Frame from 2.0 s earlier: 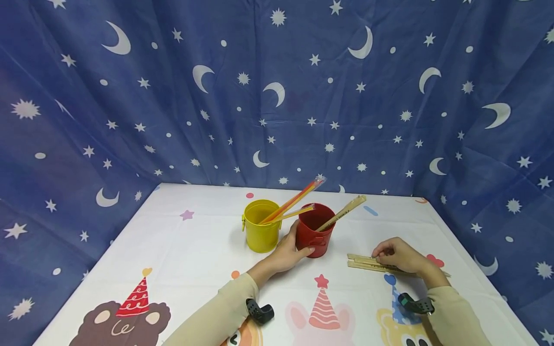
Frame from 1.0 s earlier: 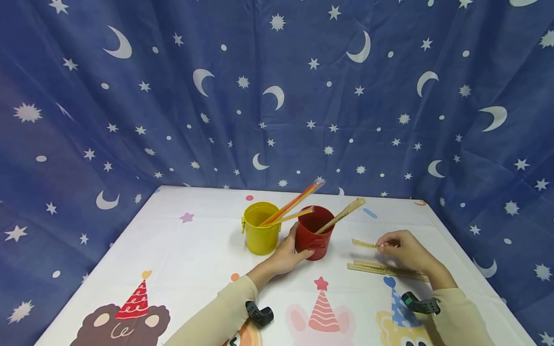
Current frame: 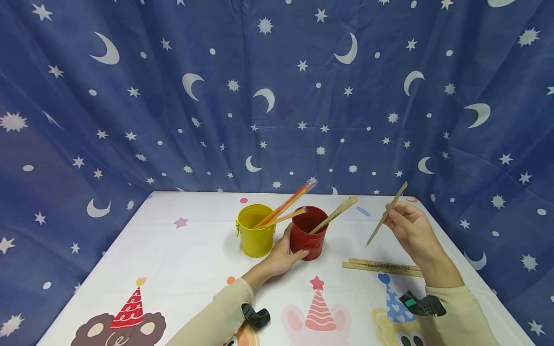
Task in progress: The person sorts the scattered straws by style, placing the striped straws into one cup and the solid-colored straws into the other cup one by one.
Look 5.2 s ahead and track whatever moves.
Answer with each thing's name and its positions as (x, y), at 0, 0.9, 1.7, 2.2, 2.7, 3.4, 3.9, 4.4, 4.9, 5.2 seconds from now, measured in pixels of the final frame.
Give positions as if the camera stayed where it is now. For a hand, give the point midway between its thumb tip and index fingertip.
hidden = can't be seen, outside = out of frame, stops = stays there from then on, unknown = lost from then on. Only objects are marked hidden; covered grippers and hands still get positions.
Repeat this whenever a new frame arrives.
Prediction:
brown paper-wrapped straw: (387, 213) (377, 194) (363, 200) (348, 204) (341, 207) (335, 210) stops
right hand: (386, 211) (383, 190) (374, 191) (357, 198) (347, 202) (337, 211) (333, 214) (333, 215) (337, 213) (346, 214)

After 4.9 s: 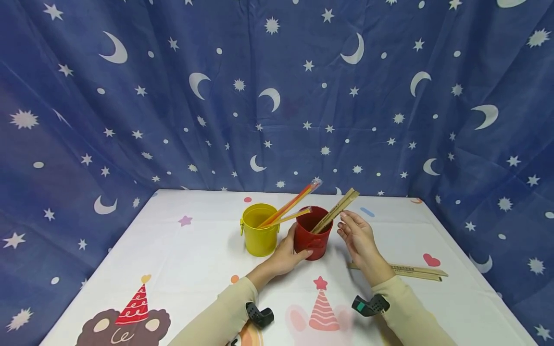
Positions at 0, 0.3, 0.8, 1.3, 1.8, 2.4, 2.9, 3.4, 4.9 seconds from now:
brown paper-wrapped straw: (399, 267) (399, 267) (399, 267) (399, 267) (399, 267) (397, 266) (396, 267) (390, 253) (384, 226)
right hand: (342, 213) (351, 215) (361, 229) (362, 247) (372, 259) (373, 263) (374, 264) (377, 250) (384, 219)

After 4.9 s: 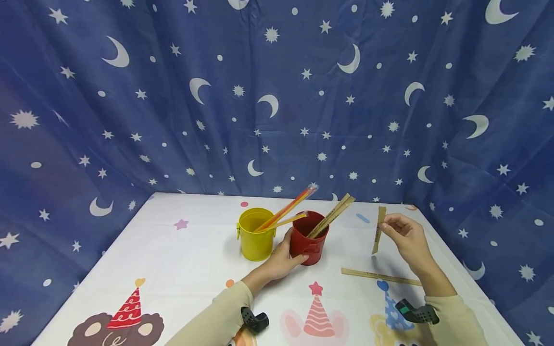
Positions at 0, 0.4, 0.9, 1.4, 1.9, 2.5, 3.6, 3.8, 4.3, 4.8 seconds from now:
brown paper-wrapped straw: (379, 231) (380, 210) (381, 203) (352, 214) (340, 217) (334, 220) stops
right hand: (379, 224) (387, 204) (396, 193) (365, 205) (349, 213) (336, 222) (337, 221) (339, 220) (352, 220) (362, 227)

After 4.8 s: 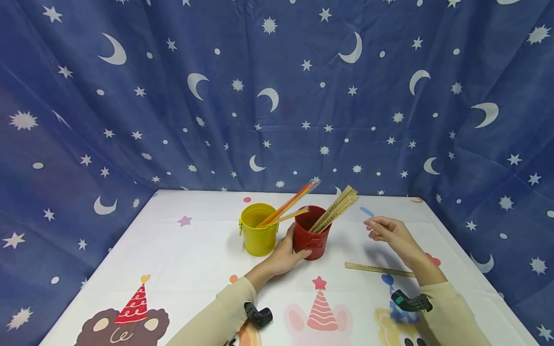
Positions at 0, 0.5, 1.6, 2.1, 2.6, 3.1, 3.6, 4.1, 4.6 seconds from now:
brown paper-wrapped straw: (392, 272) (392, 272) (390, 270) (389, 261) (380, 244) (385, 225) (401, 197) (385, 197) (367, 203)
right hand: (365, 222) (365, 248) (367, 269) (366, 259) (368, 237) (383, 215) (409, 185) (398, 188) (382, 192)

